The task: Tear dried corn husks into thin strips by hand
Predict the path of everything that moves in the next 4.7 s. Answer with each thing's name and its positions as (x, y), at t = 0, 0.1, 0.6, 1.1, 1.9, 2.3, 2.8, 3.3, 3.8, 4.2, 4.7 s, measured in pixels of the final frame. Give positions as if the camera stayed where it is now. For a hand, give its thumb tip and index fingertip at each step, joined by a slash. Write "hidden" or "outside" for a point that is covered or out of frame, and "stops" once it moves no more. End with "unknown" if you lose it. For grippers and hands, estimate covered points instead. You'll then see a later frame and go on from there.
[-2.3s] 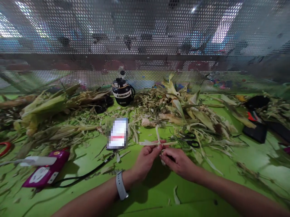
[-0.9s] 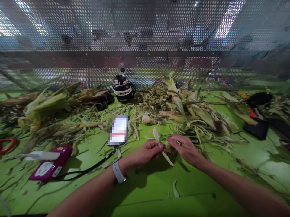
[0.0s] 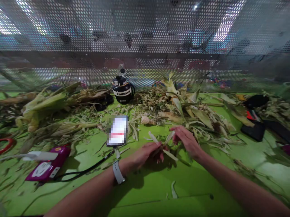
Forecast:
pale corn husk strips: (163, 147) (163, 146) (163, 149) (157, 139) (159, 143) (161, 142) (157, 139) (160, 150) (163, 145) (164, 143) (163, 142)
left hand: (163, 143)/(166, 155) (164, 142)/(166, 155) (166, 148)/(163, 155) (159, 137)/(158, 144) (162, 151)/(163, 145) (163, 148)/(164, 144) (157, 140)/(155, 139) (158, 156)/(162, 155) (161, 146)/(157, 134) (164, 147)/(163, 142) (163, 146)/(163, 140)
right hand: (174, 129)/(171, 135) (177, 127)/(172, 129) (167, 138)/(173, 146) (163, 147)/(166, 153) (164, 147)/(164, 149) (163, 144)/(164, 146) (164, 145)/(163, 145) (164, 151)/(162, 154) (165, 140)/(166, 145) stops

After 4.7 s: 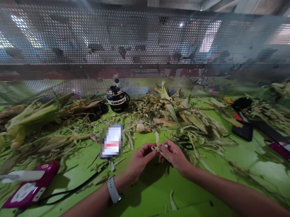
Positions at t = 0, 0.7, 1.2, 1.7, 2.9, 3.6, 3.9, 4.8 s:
pale corn husk strips: (159, 148) (158, 150) (157, 147) (152, 144) (161, 151) (158, 150) stops
left hand: (159, 152)/(158, 147) (159, 154)/(158, 147) (157, 151)/(155, 145) (151, 144)/(148, 141) (159, 154)/(156, 151) (158, 152)/(156, 148) (159, 153)/(154, 147) (157, 155)/(153, 150)
right hand: (160, 145)/(161, 149) (160, 147)/(162, 148) (159, 146)/(161, 147) (159, 152)/(157, 149) (162, 145)/(163, 147) (162, 151)/(160, 149) (159, 151)/(161, 146) (160, 155)/(159, 142)

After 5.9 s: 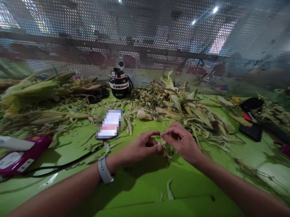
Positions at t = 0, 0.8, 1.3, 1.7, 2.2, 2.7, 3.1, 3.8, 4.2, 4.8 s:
pale corn husk strips: (163, 143) (163, 147) (163, 146) (156, 131) (156, 131) (156, 132) (158, 138) (162, 149) (162, 153) (162, 149)
left hand: (164, 151)/(165, 141) (167, 152)/(167, 157) (168, 154)/(167, 158) (157, 133)/(160, 133) (159, 134)/(163, 131) (157, 134)/(159, 132) (162, 138)/(159, 141) (165, 151)/(163, 153) (166, 162)/(166, 151) (167, 151)/(163, 159)
right hand: (163, 136)/(164, 138) (164, 135)/(164, 140) (165, 134)/(167, 140) (169, 133)/(170, 138) (159, 139)/(161, 146) (157, 145)/(160, 151) (162, 136)/(167, 147) (162, 139)/(169, 149) (162, 149)/(161, 145) (163, 139)/(164, 143)

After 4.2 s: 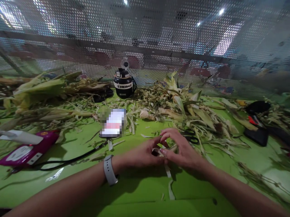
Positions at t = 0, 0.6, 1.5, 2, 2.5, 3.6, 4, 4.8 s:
pale corn husk strips: (164, 153) (164, 150) (163, 142) (160, 133) (158, 134) (162, 142) (159, 140) (165, 150)
left hand: (168, 162)/(168, 151) (169, 151)/(165, 159) (165, 145)/(166, 148) (161, 135)/(163, 138) (159, 133)/(158, 133) (164, 140)/(160, 153) (165, 140)/(161, 150) (170, 151)/(165, 160)
right hand: (164, 150)/(163, 145) (165, 139)/(166, 143) (174, 128)/(176, 134) (156, 145)/(156, 154) (157, 148)/(160, 157) (168, 132)/(164, 143) (164, 138)/(168, 149) (167, 139)/(162, 138)

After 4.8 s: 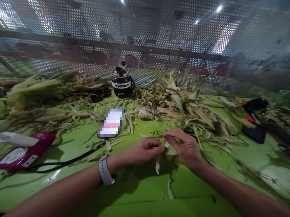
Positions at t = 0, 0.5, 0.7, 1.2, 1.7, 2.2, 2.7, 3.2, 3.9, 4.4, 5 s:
pale corn husk strips: (164, 149) (160, 143) (160, 143) (157, 133) (156, 133) (157, 137) (156, 132) (158, 134) (161, 139) (160, 136) (157, 133)
right hand: (165, 139)/(161, 137) (164, 136)/(171, 148) (166, 135)/(173, 146) (155, 147)/(157, 154) (157, 147)/(159, 156) (159, 143)/(164, 153) (166, 142)/(162, 130) (163, 147)/(158, 144) (166, 141)/(164, 141) (167, 138)/(166, 138) (167, 139)/(162, 138)

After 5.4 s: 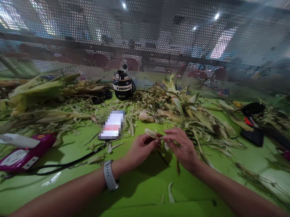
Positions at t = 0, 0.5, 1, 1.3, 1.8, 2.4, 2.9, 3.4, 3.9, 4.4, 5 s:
left hand: (162, 141)/(163, 139) (159, 145)/(162, 139) (161, 141)/(159, 139) (162, 142)/(159, 139) (158, 138)/(154, 136) (155, 147)/(157, 150) (161, 141)/(160, 138) (157, 136)/(156, 134) (160, 141)/(160, 139) (163, 145)/(164, 141) (162, 143)/(161, 140)

